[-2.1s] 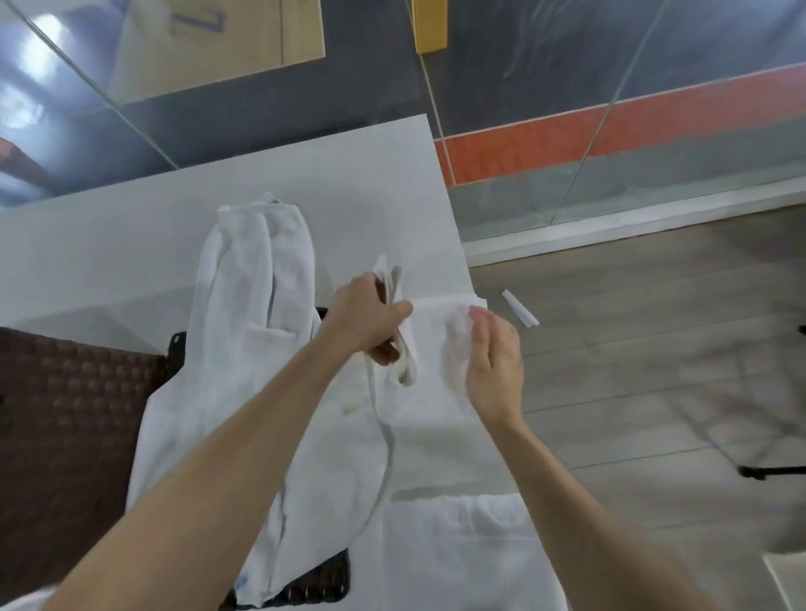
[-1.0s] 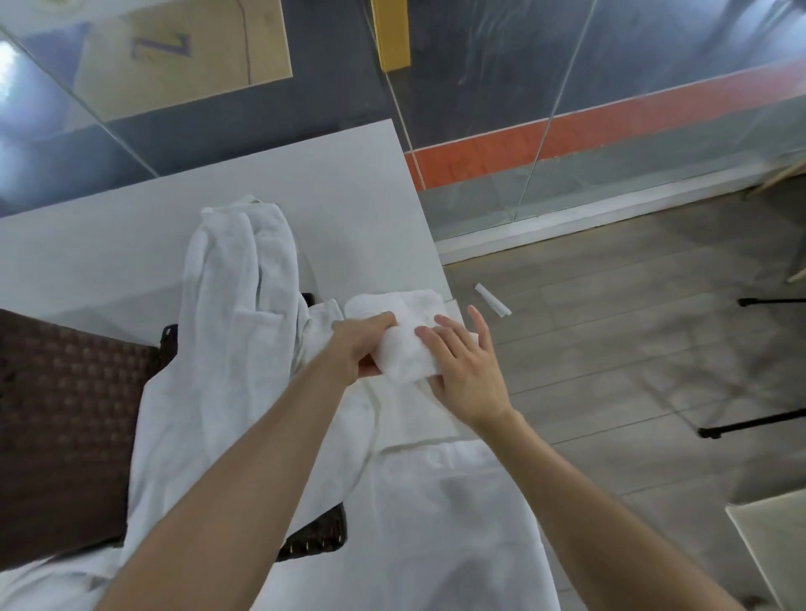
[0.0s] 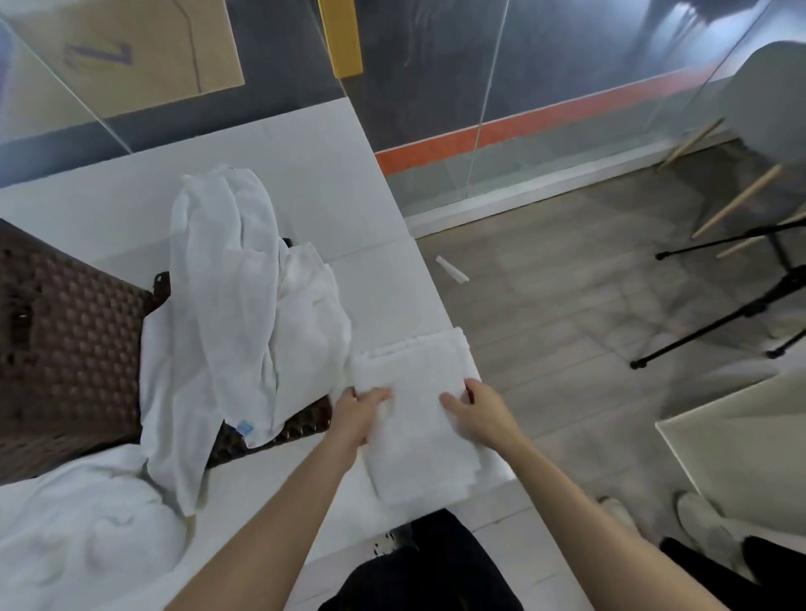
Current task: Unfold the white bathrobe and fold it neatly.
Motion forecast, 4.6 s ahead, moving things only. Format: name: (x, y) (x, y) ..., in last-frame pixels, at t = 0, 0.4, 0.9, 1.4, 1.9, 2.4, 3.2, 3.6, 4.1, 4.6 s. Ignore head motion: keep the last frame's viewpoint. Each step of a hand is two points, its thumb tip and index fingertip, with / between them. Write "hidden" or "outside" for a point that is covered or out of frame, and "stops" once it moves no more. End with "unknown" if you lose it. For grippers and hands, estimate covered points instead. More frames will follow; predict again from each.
white towel: (418, 422) (413, 425) (402, 422) (408, 421) (402, 400) stops
white towel: (230, 296) (230, 296) (230, 296) (230, 296) (230, 296) (242, 284) (225, 288) (202, 190) (220, 252) (261, 249)
left hand: (389, 385)/(378, 389) (385, 392)/(365, 405) (307, 357)/(297, 354) (390, 383)/(371, 370) (308, 352)/(295, 333) (163, 321)/(151, 310) (86, 320)/(97, 315) outside (126, 142)/(123, 157) (146, 282)/(146, 272)
right hand: (442, 394)/(461, 406) (442, 395)/(454, 368) (405, 382)/(403, 350) (436, 361)/(446, 364) (406, 380)/(413, 359) (314, 341)/(340, 314) (250, 229)/(250, 234) (222, 175)/(245, 130) (164, 188)/(181, 101) (228, 148)/(259, 161)

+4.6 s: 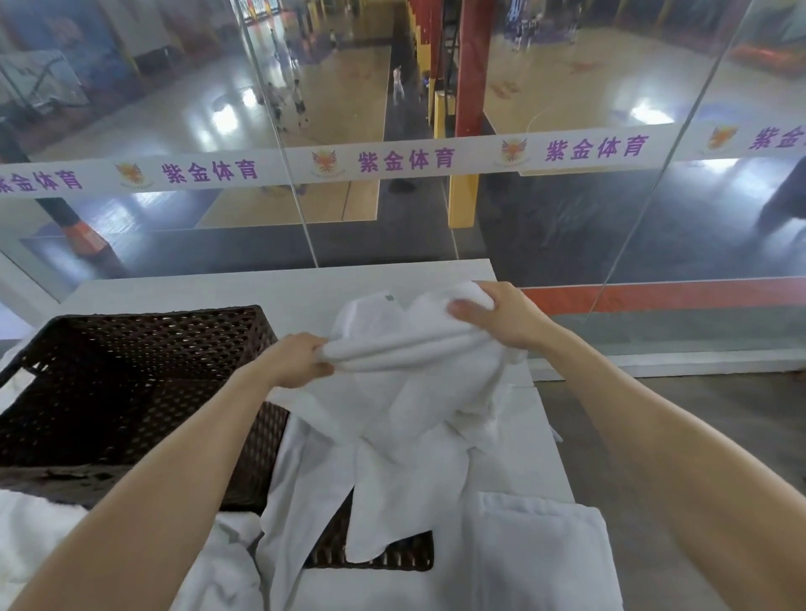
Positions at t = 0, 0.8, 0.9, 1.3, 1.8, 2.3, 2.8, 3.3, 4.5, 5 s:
white towel: (403, 365) (423, 38) (431, 56) (419, 353) (411, 405) (423, 384) (417, 385) (416, 384) (419, 436) (419, 422)
left hand: (331, 375)/(330, 366) outside outside (296, 412)/(317, 405) (294, 454)/(289, 450) (311, 299)/(313, 287) (332, 416)/(308, 431) (308, 423)/(308, 424) (341, 384)/(332, 385) (333, 366)/(326, 370)
right hand: (450, 303)/(463, 314) outside (611, 57)/(597, 42) (517, 415)/(517, 415) (528, 463)/(528, 467) (541, 320)/(535, 310) (501, 435)/(521, 449) (521, 440)/(526, 450) (495, 385)/(494, 381) (497, 357)/(495, 357)

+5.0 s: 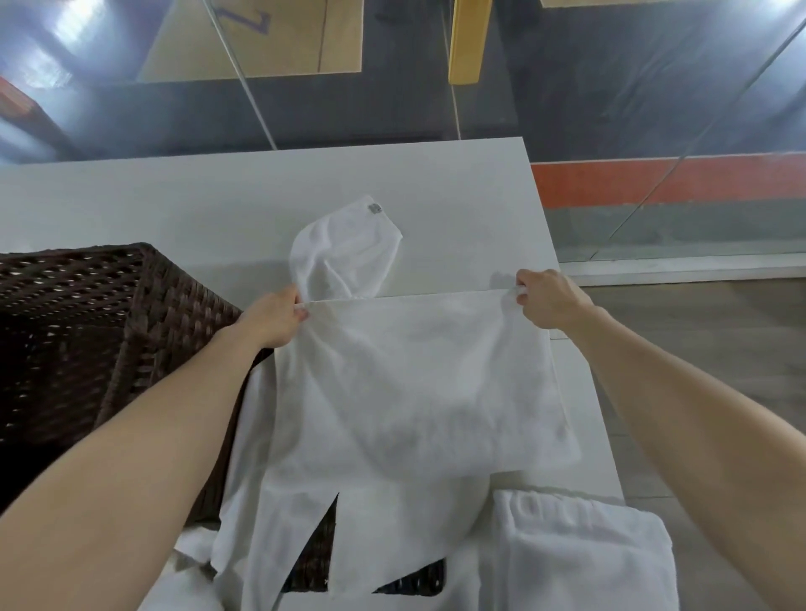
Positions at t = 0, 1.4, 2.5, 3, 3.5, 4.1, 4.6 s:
white towel: (422, 384) (415, 387) (414, 387) (418, 400) (438, 408) (493, 388) (485, 380)
left hand: (303, 307)/(294, 312) (295, 488)/(293, 458) (291, 456)/(294, 456) (293, 415)/(304, 418) (317, 335)/(330, 325) (496, 338)/(488, 313) (455, 351)/(434, 349)
right hand: (530, 295)/(527, 294) (503, 459)/(508, 433) (509, 448)/(507, 436) (312, 473)/(328, 484) (343, 475)/(372, 505) (570, 466)/(571, 488) (547, 441)/(569, 437)

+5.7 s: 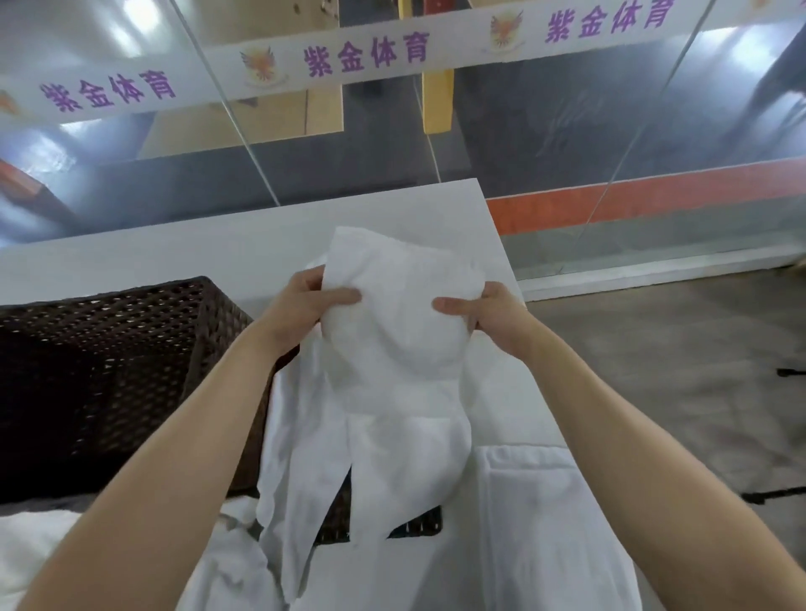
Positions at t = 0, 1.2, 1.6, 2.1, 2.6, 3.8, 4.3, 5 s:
white towel: (397, 315) (393, 412) (395, 417) (391, 409) (349, 373) (534, 384) (504, 402) (513, 397)
left hand: (358, 300)/(363, 283) (342, 378)/(336, 384) (354, 405)/(329, 423) (353, 403)/(325, 398) (341, 417)/(318, 333) (486, 354)/(486, 357) (458, 383)/(453, 396) (469, 409)/(433, 406)
right hand: (434, 307)/(437, 296) (436, 396)/(443, 407) (434, 404)/(446, 414) (380, 464)/(391, 421) (390, 392)/(384, 354) (590, 376)/(587, 361) (546, 406)/(555, 398) (579, 407)/(607, 408)

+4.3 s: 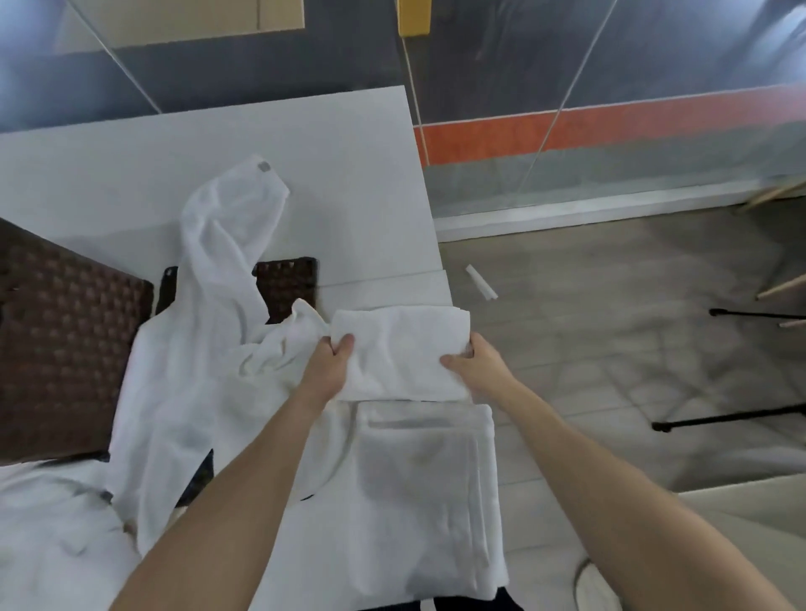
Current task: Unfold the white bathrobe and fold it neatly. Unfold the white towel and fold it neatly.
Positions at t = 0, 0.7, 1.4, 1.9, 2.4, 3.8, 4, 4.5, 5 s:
white towel: (416, 504) (416, 504) (425, 513) (389, 545) stops
off-white towel: (283, 391) (283, 391) (283, 391) (283, 391) (265, 403) (193, 261) (115, 135) outside (212, 425)
left hand: (350, 334)/(348, 346) (359, 362)/(325, 358) (399, 461)/(366, 433) (319, 502)/(286, 448) (220, 470)/(216, 476) outside outside outside (46, 593)/outside
right hand: (443, 358)/(456, 349) (465, 362)/(505, 360) (447, 456)/(490, 428) (359, 450)/(356, 439) (345, 441)/(337, 417) (212, 103)/(241, 93) outside (29, 9)/outside (310, 576)/(319, 561)

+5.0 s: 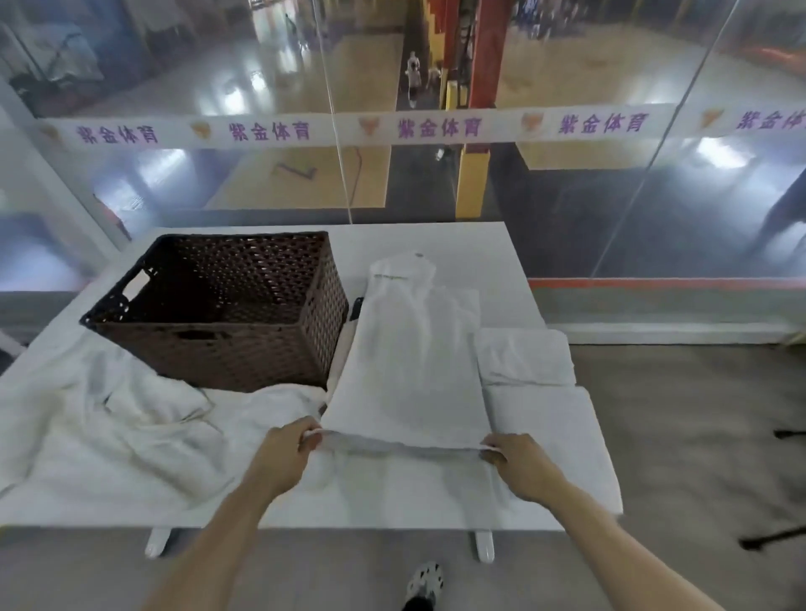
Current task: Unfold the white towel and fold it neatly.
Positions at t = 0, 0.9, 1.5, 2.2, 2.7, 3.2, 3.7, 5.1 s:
off-white towel: (409, 365) (413, 408) (415, 390) (409, 420) (409, 422) (402, 465) (407, 427) (413, 428)
left hand: (314, 435)/(316, 446) (339, 333)/(336, 343) (350, 347)/(350, 336) (331, 463)/(318, 453) (324, 465)/(314, 469) (293, 531)/(308, 523) (341, 383)/(332, 387) (367, 394)/(369, 380)
right hand: (483, 452)/(482, 454) (495, 353)/(505, 364) (490, 353)/(484, 347) (455, 504)/(460, 468) (463, 545)/(463, 505) (479, 547)/(478, 547) (496, 418)/(490, 413) (478, 408)/(473, 404)

